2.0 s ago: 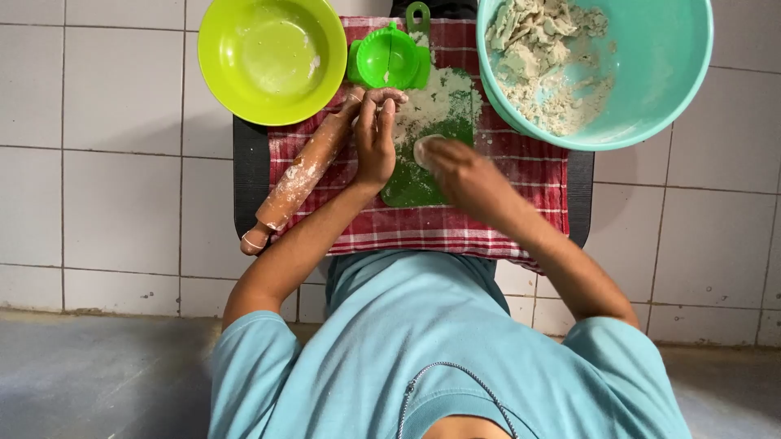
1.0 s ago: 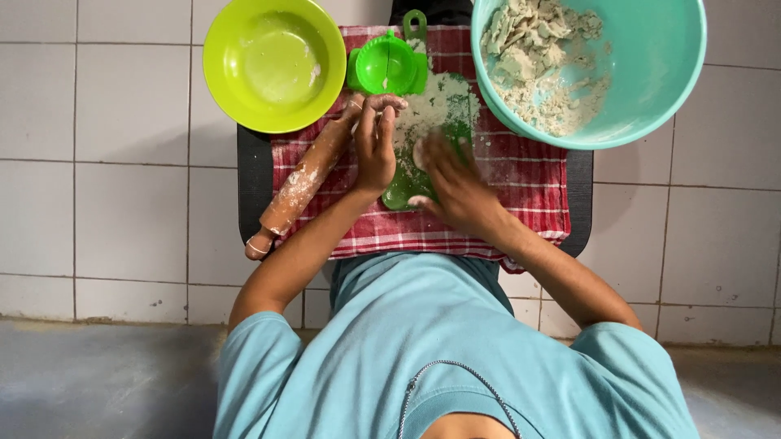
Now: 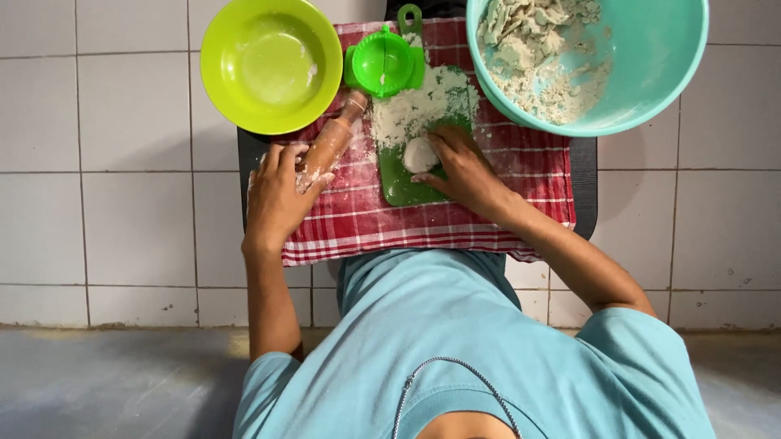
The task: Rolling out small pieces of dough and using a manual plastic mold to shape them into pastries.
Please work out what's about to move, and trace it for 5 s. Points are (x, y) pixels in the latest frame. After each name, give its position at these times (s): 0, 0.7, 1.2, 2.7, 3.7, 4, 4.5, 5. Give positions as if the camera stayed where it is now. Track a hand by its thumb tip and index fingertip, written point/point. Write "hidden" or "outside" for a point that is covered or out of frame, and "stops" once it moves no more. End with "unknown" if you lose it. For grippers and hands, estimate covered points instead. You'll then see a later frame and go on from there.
right hand: (419, 176)/(424, 133) (425, 169)/(423, 141) (428, 165)/(433, 146) (430, 166)/(434, 155) (418, 169)/(416, 143) (428, 176)/(413, 150) (416, 211)/(413, 158) (407, 216)/(403, 162)

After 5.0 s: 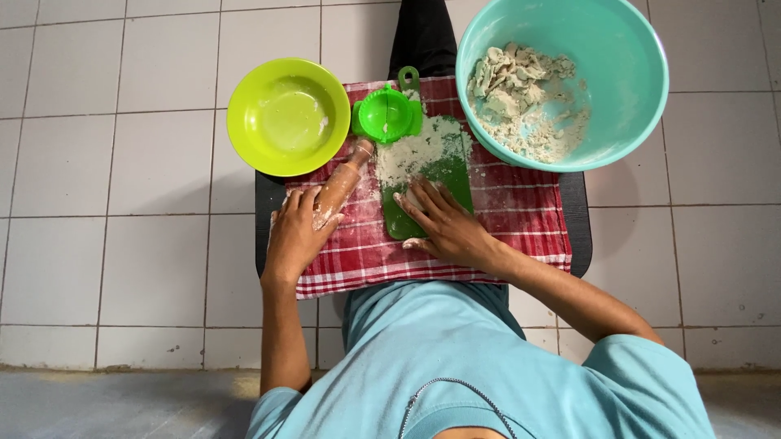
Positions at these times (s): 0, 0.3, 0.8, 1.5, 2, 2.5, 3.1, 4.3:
wooden rolling pin: (325, 205) (326, 203) (365, 212) (412, 192) (415, 194) (416, 202) (415, 214) (412, 191)
left hand: (338, 220)/(318, 189) (337, 219)/(318, 188) (370, 231)/(375, 192) (415, 210)/(416, 173) (417, 211)/(414, 179) (419, 218)/(413, 185) (429, 231)/(423, 196) (426, 192)/(414, 155)
right hand: (407, 247)/(403, 199) (418, 243)/(407, 206) (438, 200)/(440, 167) (440, 209)/(435, 175) (438, 210)/(439, 178) (439, 218)/(435, 184) (442, 229)/(439, 206) (437, 206)/(436, 171)

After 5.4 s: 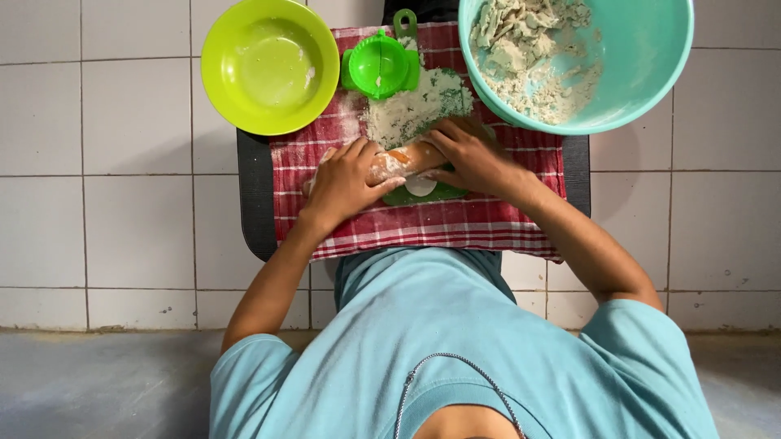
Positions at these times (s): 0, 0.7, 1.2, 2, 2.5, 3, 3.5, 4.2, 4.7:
small piece of dough: (420, 182) (420, 182) (420, 182) (405, 165) (398, 151) (429, 183) stops
wooden rolling pin: (397, 162) (389, 141) (389, 138) (351, 138) (351, 138) (381, 152) (420, 168) stops
left hand: (396, 182)/(377, 154) (385, 150)/(371, 130) (397, 156)/(373, 121) (355, 162)/(335, 135) (355, 160)/(334, 134) (384, 170)/(368, 141) (420, 194)/(418, 146) (410, 182)/(421, 146) (413, 186)/(415, 145)
right hand: (425, 172)/(422, 137) (403, 102)/(396, 82) (393, 114)/(405, 104) (412, 179)/(424, 141) (422, 158)/(421, 154) (440, 152)/(441, 134) (435, 181)/(436, 147) (441, 184)/(439, 149) (442, 184)/(439, 150)

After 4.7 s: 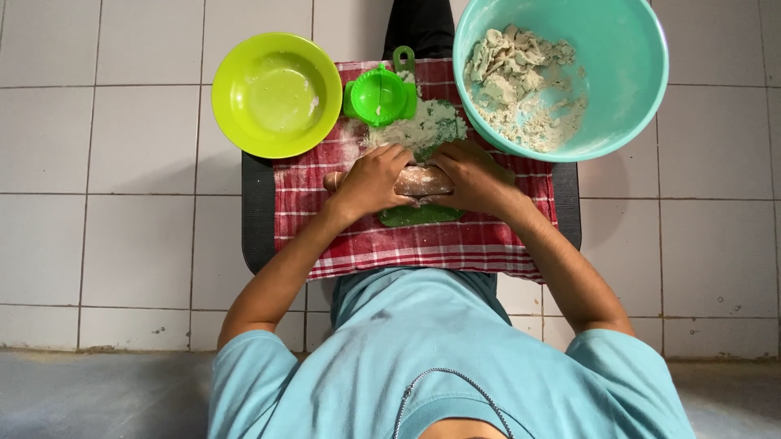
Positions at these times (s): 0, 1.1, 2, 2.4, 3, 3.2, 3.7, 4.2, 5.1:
wooden rolling pin: (419, 182) (419, 191) (423, 201) (421, 197) (421, 178) stops
left hand: (407, 200)/(409, 160) (414, 206)/(407, 173) (423, 233)/(420, 185) (429, 226)/(420, 175) (427, 183)/(418, 150) (428, 177)/(415, 149) (423, 181)/(413, 155) (425, 181)/(412, 154) (411, 182)/(407, 164)
right hand: (435, 198)/(432, 165) (435, 208)/(430, 175) (443, 221)/(439, 192) (443, 210)/(441, 182) (450, 154)/(442, 137) (447, 151)/(441, 137) (451, 150)/(436, 141) (451, 156)/(435, 144) (437, 166)/(431, 159)

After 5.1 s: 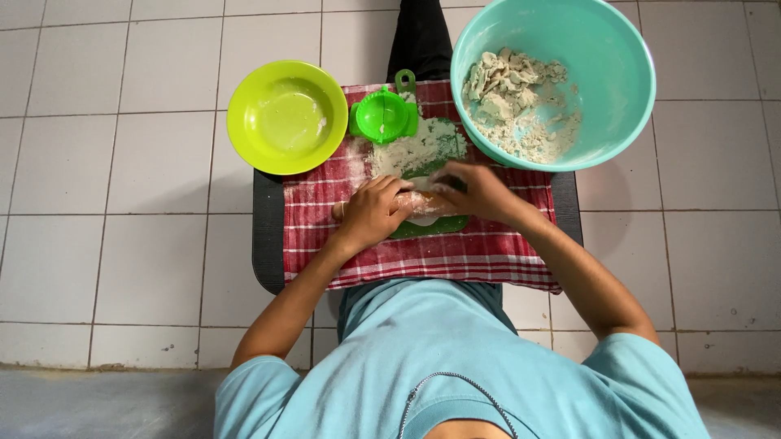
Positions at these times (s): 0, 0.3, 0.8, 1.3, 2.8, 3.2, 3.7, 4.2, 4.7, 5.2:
wooden rolling pin: (423, 202) (421, 200) (419, 193) (419, 187) (432, 210) (433, 198) (435, 190) (437, 182) (443, 173) (445, 170)
left hand: (414, 205)/(411, 189) (419, 218)/(414, 185) (417, 207)/(414, 175) (418, 202)/(417, 166) (429, 215)/(423, 192) (433, 175)/(425, 160) (427, 152)/(424, 141) (431, 137)/(425, 132) (434, 116)/(428, 112) (425, 108)/(428, 107)
right hand: (439, 189)/(433, 183) (430, 203)/(432, 185) (433, 193)/(429, 178) (433, 199)/(427, 175) (452, 229)/(445, 197) (454, 215)/(451, 185) (463, 216)/(459, 179) (477, 213)/(475, 176) (487, 206)/(488, 170) (485, 202)/(491, 163)

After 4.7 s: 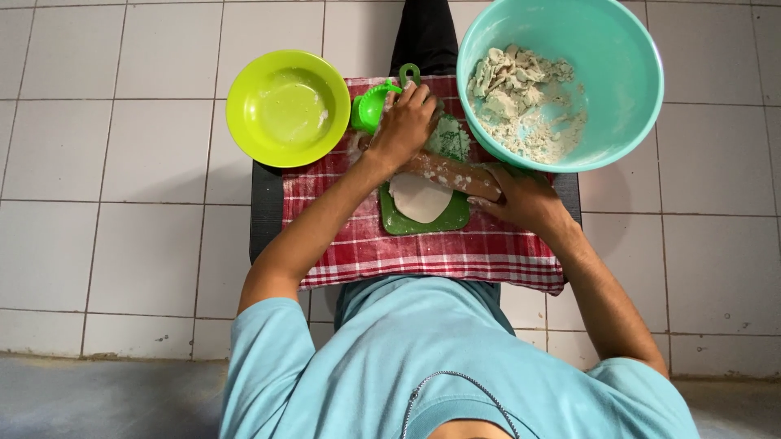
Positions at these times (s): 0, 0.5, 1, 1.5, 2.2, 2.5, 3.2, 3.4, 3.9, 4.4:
wooden rolling pin: (442, 171) (443, 168) (443, 170) (436, 199) (414, 225) (407, 221) (387, 185) (385, 181) (397, 199) (362, 191)
left hand: (434, 112)/(427, 108) (425, 104)/(427, 103) (428, 111)/(429, 108) (434, 177)/(430, 142) (407, 245)/(402, 212) (401, 238)/(390, 206) (365, 164)/(361, 149) (356, 162)/(365, 144) (391, 213)/(382, 183) (354, 214)/(342, 185)
right hand: (485, 205)/(487, 169) (483, 202)/(490, 162) (482, 203)/(491, 165) (475, 218)/(484, 191) (456, 235)/(455, 201) (441, 227)/(439, 189) (410, 157)/(410, 152) (404, 152)/(409, 145) (412, 207)/(413, 181) (414, 195)/(415, 166)

